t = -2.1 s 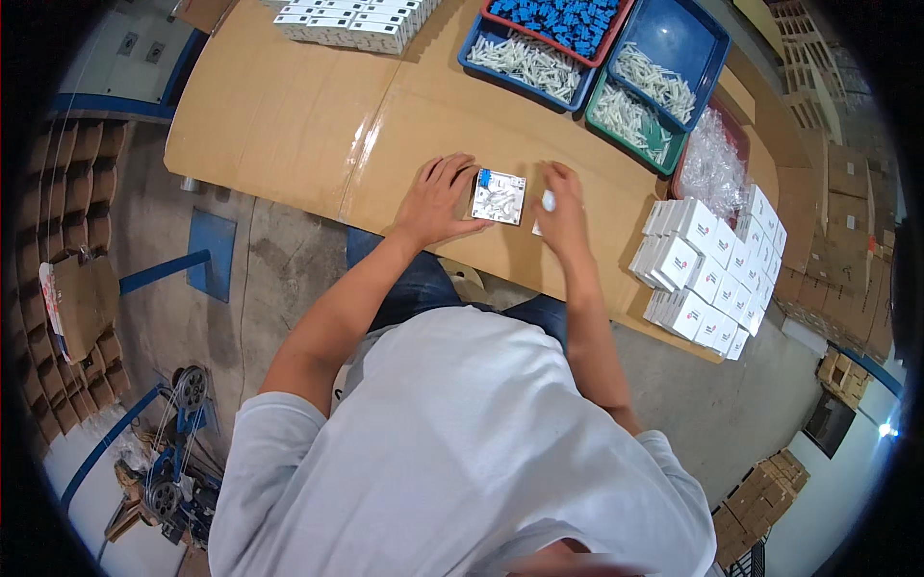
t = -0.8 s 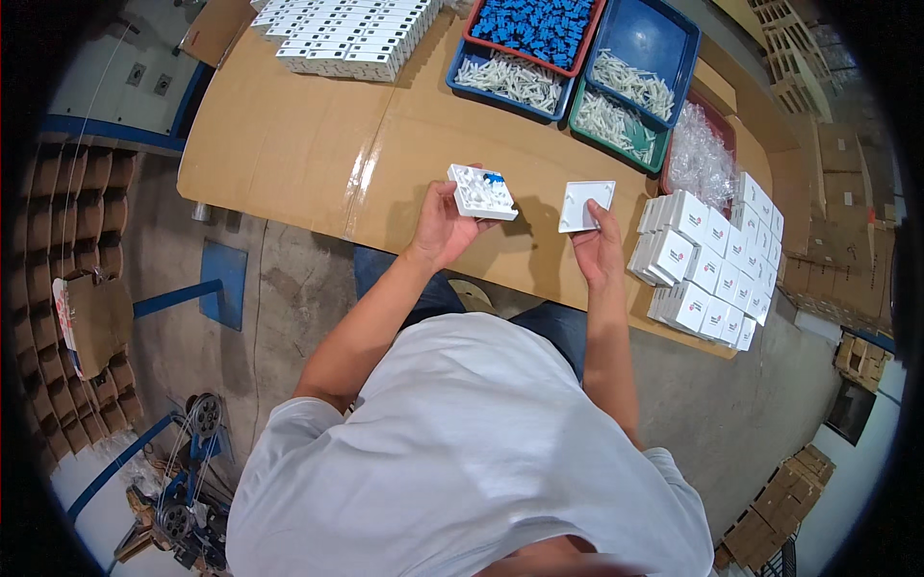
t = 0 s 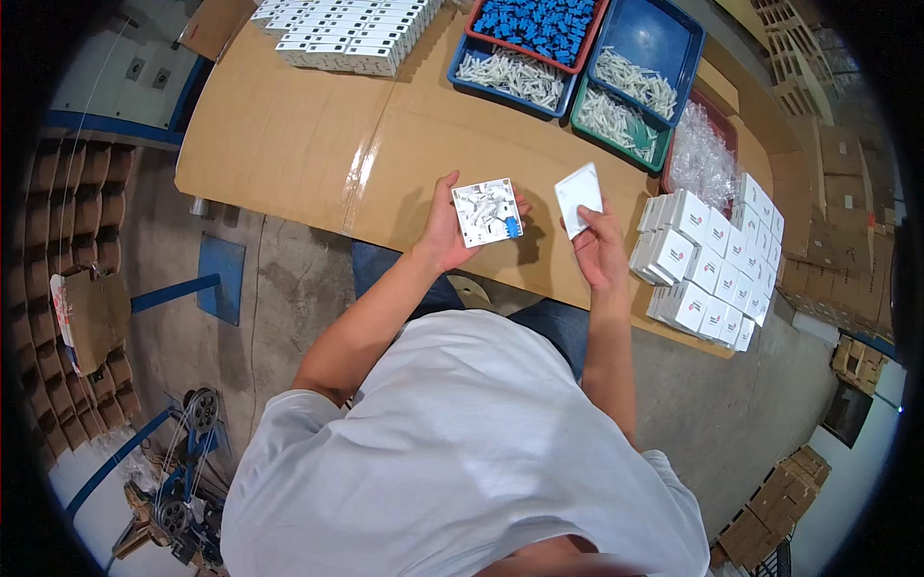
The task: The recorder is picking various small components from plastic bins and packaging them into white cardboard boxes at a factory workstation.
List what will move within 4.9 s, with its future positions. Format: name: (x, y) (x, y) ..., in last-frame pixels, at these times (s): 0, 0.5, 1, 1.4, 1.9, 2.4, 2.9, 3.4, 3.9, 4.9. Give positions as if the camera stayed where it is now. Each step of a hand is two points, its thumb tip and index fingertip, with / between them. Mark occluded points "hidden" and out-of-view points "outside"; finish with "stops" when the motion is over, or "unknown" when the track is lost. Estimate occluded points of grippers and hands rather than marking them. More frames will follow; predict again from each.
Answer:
white plastic box base with blue connector: (487, 212) (499, 205) (507, 213) (507, 211) (509, 210) (505, 209) (502, 201) (498, 196) (500, 201) (509, 237)
white square lid with logo: (580, 199) (569, 170) (510, 184) (502, 180) (498, 178) (496, 184) (499, 178) (488, 179) (503, 177) (509, 233)
left hand: (458, 170)/(511, 178) (468, 164)/(522, 178) (475, 167)/(528, 177) (473, 166)/(523, 174) (471, 167)/(523, 172) (470, 169)/(521, 175) (482, 169)/(522, 170) (471, 166)/(517, 169) (465, 146)/(523, 158) (495, 206)/(518, 208)
right hand: (590, 203)/(588, 181) (593, 175)/(580, 159) (534, 197)/(515, 176) (529, 186)/(510, 170) (521, 193)/(505, 176) (516, 195)/(501, 179) (510, 184)/(498, 175) (504, 191)/(488, 178) (504, 204)/(489, 164) (509, 283)/(514, 192)

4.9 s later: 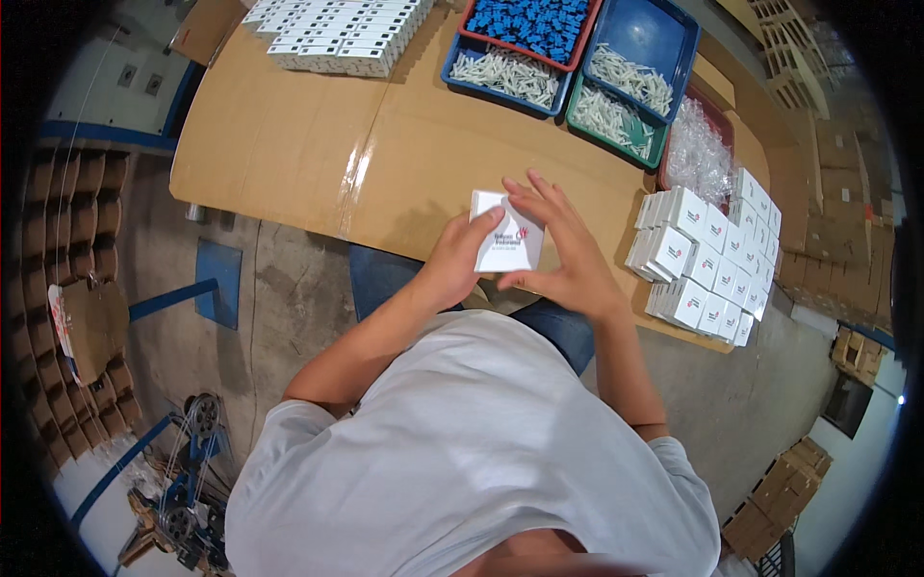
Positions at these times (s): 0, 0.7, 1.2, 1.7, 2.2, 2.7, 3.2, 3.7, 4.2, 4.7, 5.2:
white plastic box base with blue connector: (507, 237) (546, 265) (537, 204) (556, 224) (554, 232) (547, 217) (534, 194) (556, 196) (630, 190) (644, 195) (538, 139)
white square lid with logo: (507, 232) (545, 285) (533, 208) (554, 238) (553, 246) (540, 238) (535, 202) (567, 199) (619, 187) (634, 193) (540, 137)
left hand: (493, 205)/(515, 207) (523, 291)/(537, 259) (488, 204)/(515, 200) (524, 241)/(531, 205) (520, 247)/(527, 210) (517, 218)/(519, 198) (513, 184)/(508, 173) (463, 174)/(467, 163) (418, 175)/(412, 160) (411, 170)/(405, 153) (412, 167)/(398, 147)
right hand: (508, 283)/(512, 191) (558, 289)/(553, 252) (542, 263)/(553, 220) (540, 249)/(560, 208) (538, 259)/(550, 220) (537, 240)/(543, 215) (549, 217)/(582, 192) (549, 215)/(561, 193) (619, 208)/(579, 177) (621, 218)/(586, 176) (551, 160)/(557, 148)

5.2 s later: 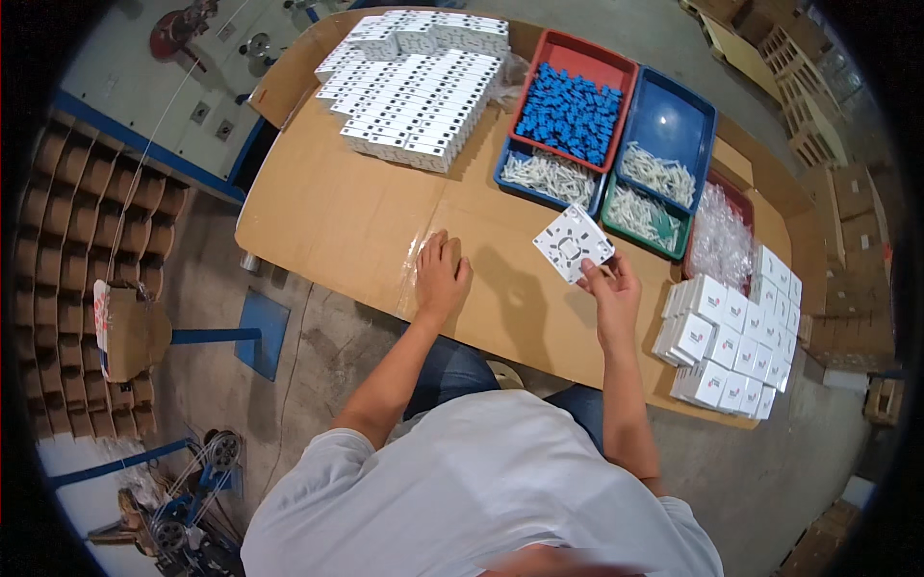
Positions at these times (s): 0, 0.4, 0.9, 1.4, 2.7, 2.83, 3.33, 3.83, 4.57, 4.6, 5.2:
white plastic box base with blue connector: (573, 244) (509, 108) (427, 45) (415, 38) stops
white square lid with logo: (575, 242) (514, 107) (432, 41) (418, 34) (416, 39) (415, 39) (415, 40) (415, 40) hidden hidden hidden
left hand: (464, 260)/(453, 240) (465, 260)/(454, 240) (470, 262)/(459, 242) (471, 263)/(461, 244) (472, 266)/(462, 246) (472, 266)/(461, 246) (472, 264)/(461, 245) (470, 263)/(459, 243) (467, 254)/(456, 234) (467, 253)/(456, 233) (505, 301)/(499, 283)
right hand: (584, 261)/(590, 249) (530, 130)/(541, 119) (448, 54)/(463, 44) (432, 45)/(442, 37) (423, 49)/(444, 35) (422, 50)/(442, 36) (422, 52)/(446, 39) (437, 89)/(457, 66) (540, 295)/(546, 277) (543, 300)/(549, 283) (557, 318)/(561, 309)

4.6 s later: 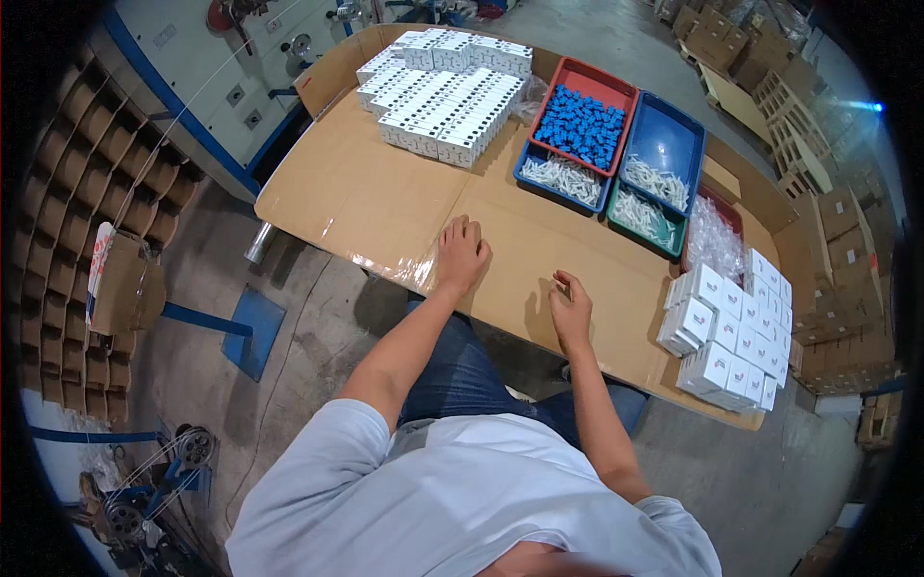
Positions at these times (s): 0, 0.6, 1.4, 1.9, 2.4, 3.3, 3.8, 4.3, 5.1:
left hand: (482, 244)/(473, 224) (517, 289)/(512, 270) (510, 292)/(508, 283) (500, 286)/(501, 279) stops
right hand: (553, 288)/(559, 273) (565, 309)/(568, 301) (564, 303)/(569, 302) (618, 309)/(620, 317) (694, 358)/(692, 366) (748, 388)/(743, 395) (777, 357)/(785, 362) (766, 352)/(771, 368) (788, 359)/(790, 374)

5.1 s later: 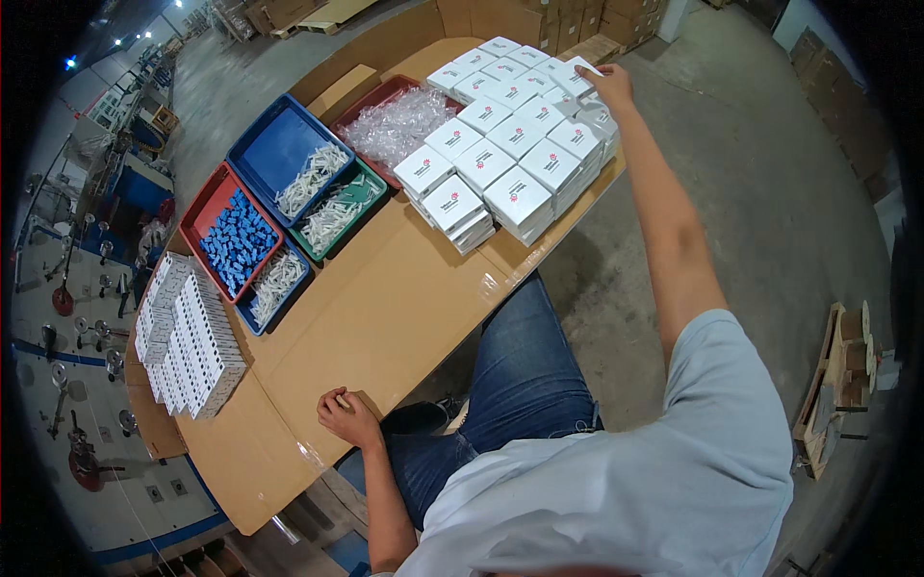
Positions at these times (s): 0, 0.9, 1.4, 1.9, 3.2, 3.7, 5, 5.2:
closed white square box with logo: (576, 76) (453, 311) (347, 389) (333, 426) (330, 430) (343, 431) stops
left hand: (345, 396)/(341, 393) (346, 394)/(341, 391) (366, 399)/(354, 392) (342, 433)/(355, 400) (398, 426)/(339, 403) (339, 412)/(370, 391) stops
right hand: (573, 70)/(596, 71) (496, 257)/(509, 247) (394, 321)/(406, 304) (348, 394)/(354, 378) (374, 430)/(331, 389) (361, 410)/(340, 391) (359, 402)/(340, 388) (357, 388)/(340, 382)

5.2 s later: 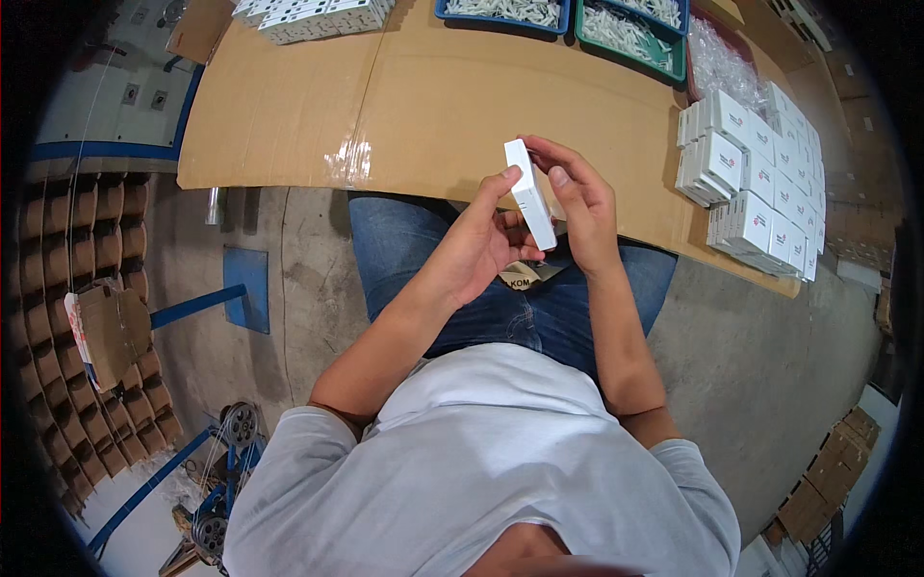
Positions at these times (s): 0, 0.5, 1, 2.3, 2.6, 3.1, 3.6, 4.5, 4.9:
closed white square box with logo: (530, 195) (530, 193) (530, 193) (538, 192) (540, 194) (540, 192) (546, 187) (544, 181) (549, 194)
left hand: (508, 164)/(540, 189) (511, 173)/(536, 187) (518, 178)/(531, 174) (540, 210)/(531, 170) (543, 213)/(530, 168) (547, 225)/(531, 157) (553, 242)/(526, 146) (543, 242)/(521, 136) unknown
right hand: (551, 169)/(532, 141) (548, 163)/(533, 148) (547, 163)/(535, 146) (544, 187)/(547, 144) (546, 192)/(548, 145) (549, 198)/(552, 144) (566, 191)/(557, 139) (564, 221)/(553, 147) (573, 226)/(561, 163)

